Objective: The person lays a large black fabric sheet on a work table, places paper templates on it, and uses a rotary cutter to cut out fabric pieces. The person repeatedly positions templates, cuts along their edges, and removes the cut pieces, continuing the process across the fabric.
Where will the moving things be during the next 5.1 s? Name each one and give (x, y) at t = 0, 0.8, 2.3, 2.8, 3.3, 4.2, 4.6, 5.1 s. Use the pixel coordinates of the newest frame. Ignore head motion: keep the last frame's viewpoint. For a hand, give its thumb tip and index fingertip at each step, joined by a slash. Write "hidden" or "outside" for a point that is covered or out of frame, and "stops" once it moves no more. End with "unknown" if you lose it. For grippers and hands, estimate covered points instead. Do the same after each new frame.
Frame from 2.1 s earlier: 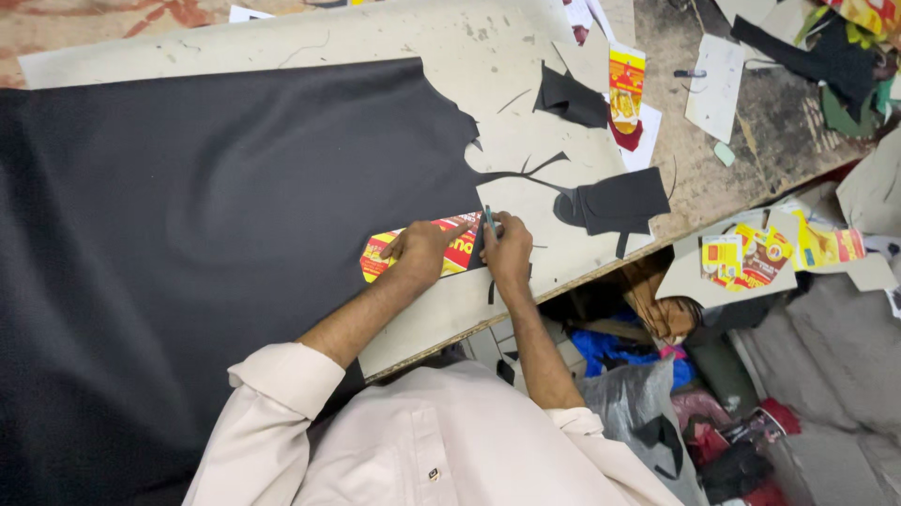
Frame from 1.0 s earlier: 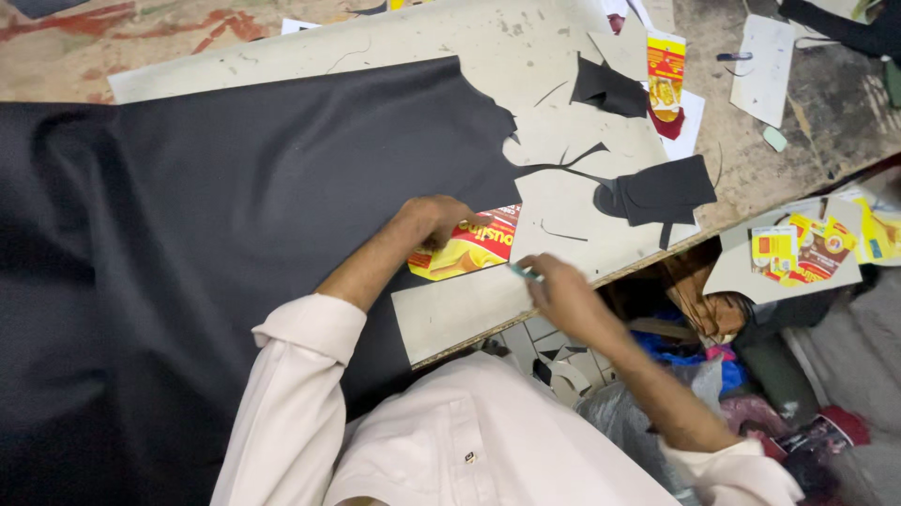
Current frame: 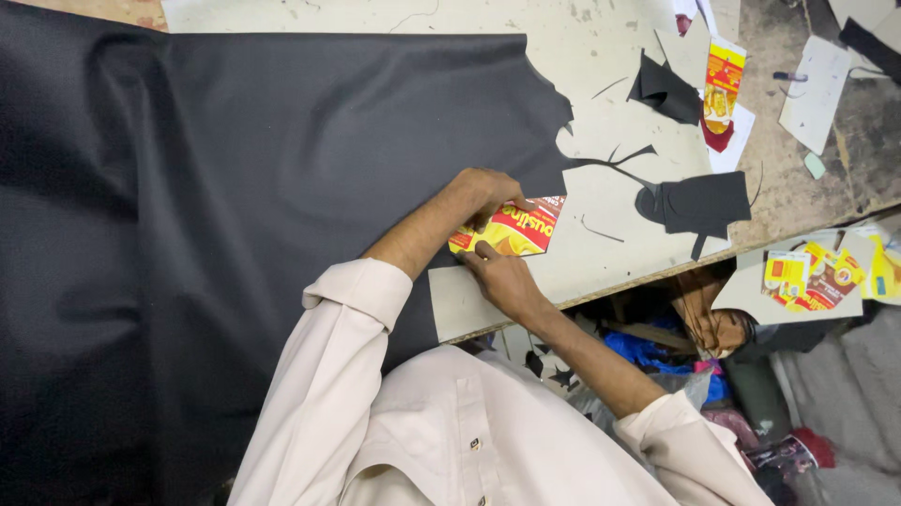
cardboard template with printed side: (510, 228) (514, 223) (505, 181) (509, 177) (516, 180) (507, 182) (501, 184) (495, 183)
light blue utility knife: (509, 230) (587, 214) (627, 203) (577, 200) (571, 199) (571, 204) (612, 179) (544, 170)
left hand: (481, 228)/(526, 212) (506, 249)/(506, 211) (485, 199)/(482, 164) (493, 193)/(492, 152) (490, 219)/(493, 178) (485, 193)/(496, 174) (492, 214)/(531, 171) (495, 213)/(530, 172)
right hand: (473, 270)/(462, 255) (578, 223)/(578, 202) (620, 212)/(628, 190) (572, 204)/(572, 189) (570, 205)/(570, 191) (570, 209)/(570, 196) (611, 188)/(608, 176) (543, 173)/(544, 157)

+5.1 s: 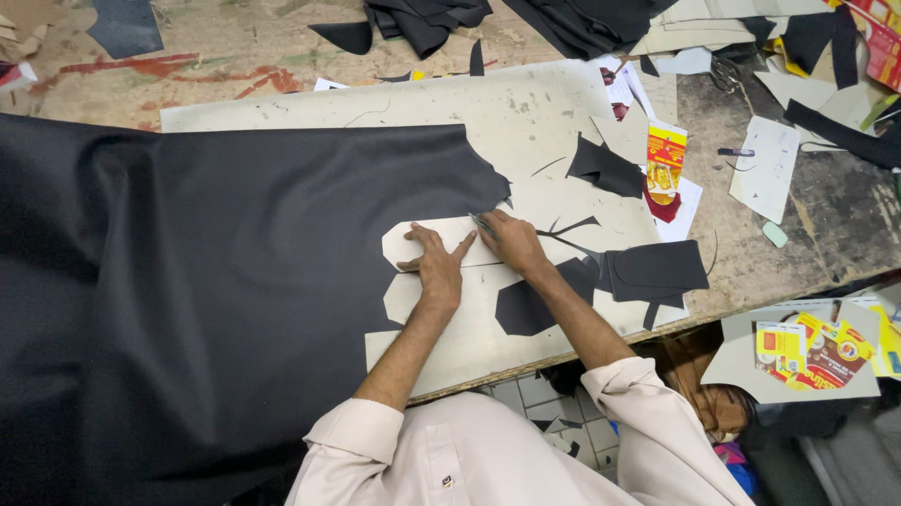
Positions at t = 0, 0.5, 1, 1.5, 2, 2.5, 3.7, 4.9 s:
cardboard template with printed side: (439, 240) (442, 239) (444, 234) (424, 240) (424, 233) (425, 236) (461, 235) (461, 239)
light blue utility knife: (483, 228) (493, 232) (481, 203) (426, 179) (475, 198) (472, 203) (396, 238) (435, 312)
left hand: (441, 268)/(472, 230) (438, 267)/(473, 226) (438, 258)/(469, 223) (444, 261)/(452, 228) (448, 260)/(444, 230) (448, 260)/(433, 237) (410, 226)/(438, 219) (452, 270)/(456, 225)
right hand: (482, 230)/(482, 216) (496, 243)/(498, 234) (488, 213)/(486, 203) (396, 214)/(387, 207) (427, 213)/(418, 200) (423, 214)/(417, 204) (395, 240)/(400, 228) (444, 312)/(443, 299)

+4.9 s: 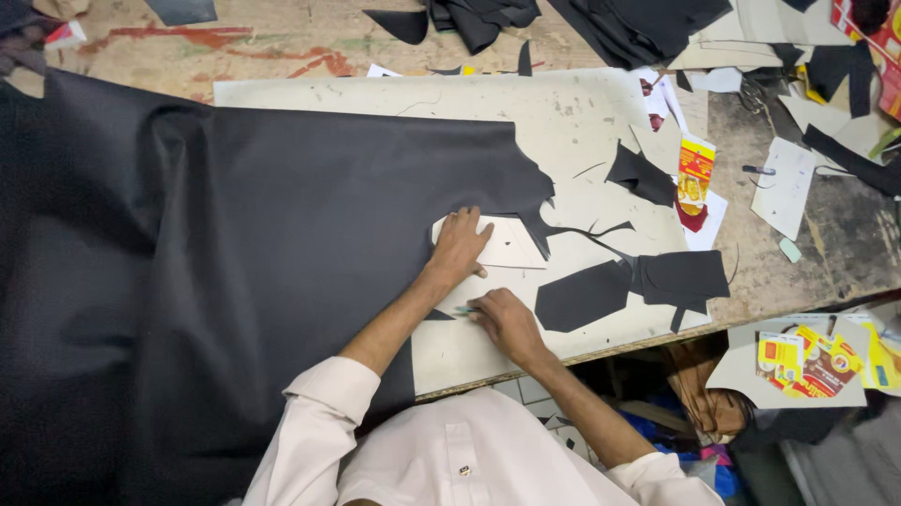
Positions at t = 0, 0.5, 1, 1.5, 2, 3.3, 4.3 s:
cardboard template with printed side: (493, 242) (430, 171) (431, 175) (413, 176) (416, 179) (428, 166) (428, 164)
light blue utility knife: (467, 311) (497, 325) stops
black fabric cutout: (581, 297) (581, 297) (581, 297) (581, 297) (581, 297) (581, 297) (574, 247)
black fabric cutout: hidden (508, 236) (578, 230) (719, 258) (763, 235) outside outside
left hand: (483, 271)/(489, 228) (423, 179)/(410, 156) (416, 181)/(398, 159) (403, 191)/(388, 169) (405, 192)/(391, 170) (417, 172)/(398, 152) (418, 167)/(398, 146)
right hand: (481, 310)/(480, 298) (516, 250)/(532, 240) (555, 239)/(551, 239) (712, 275)/(713, 272) (769, 256)/(767, 251) (708, 18)/outside (597, 213)/(592, 212)

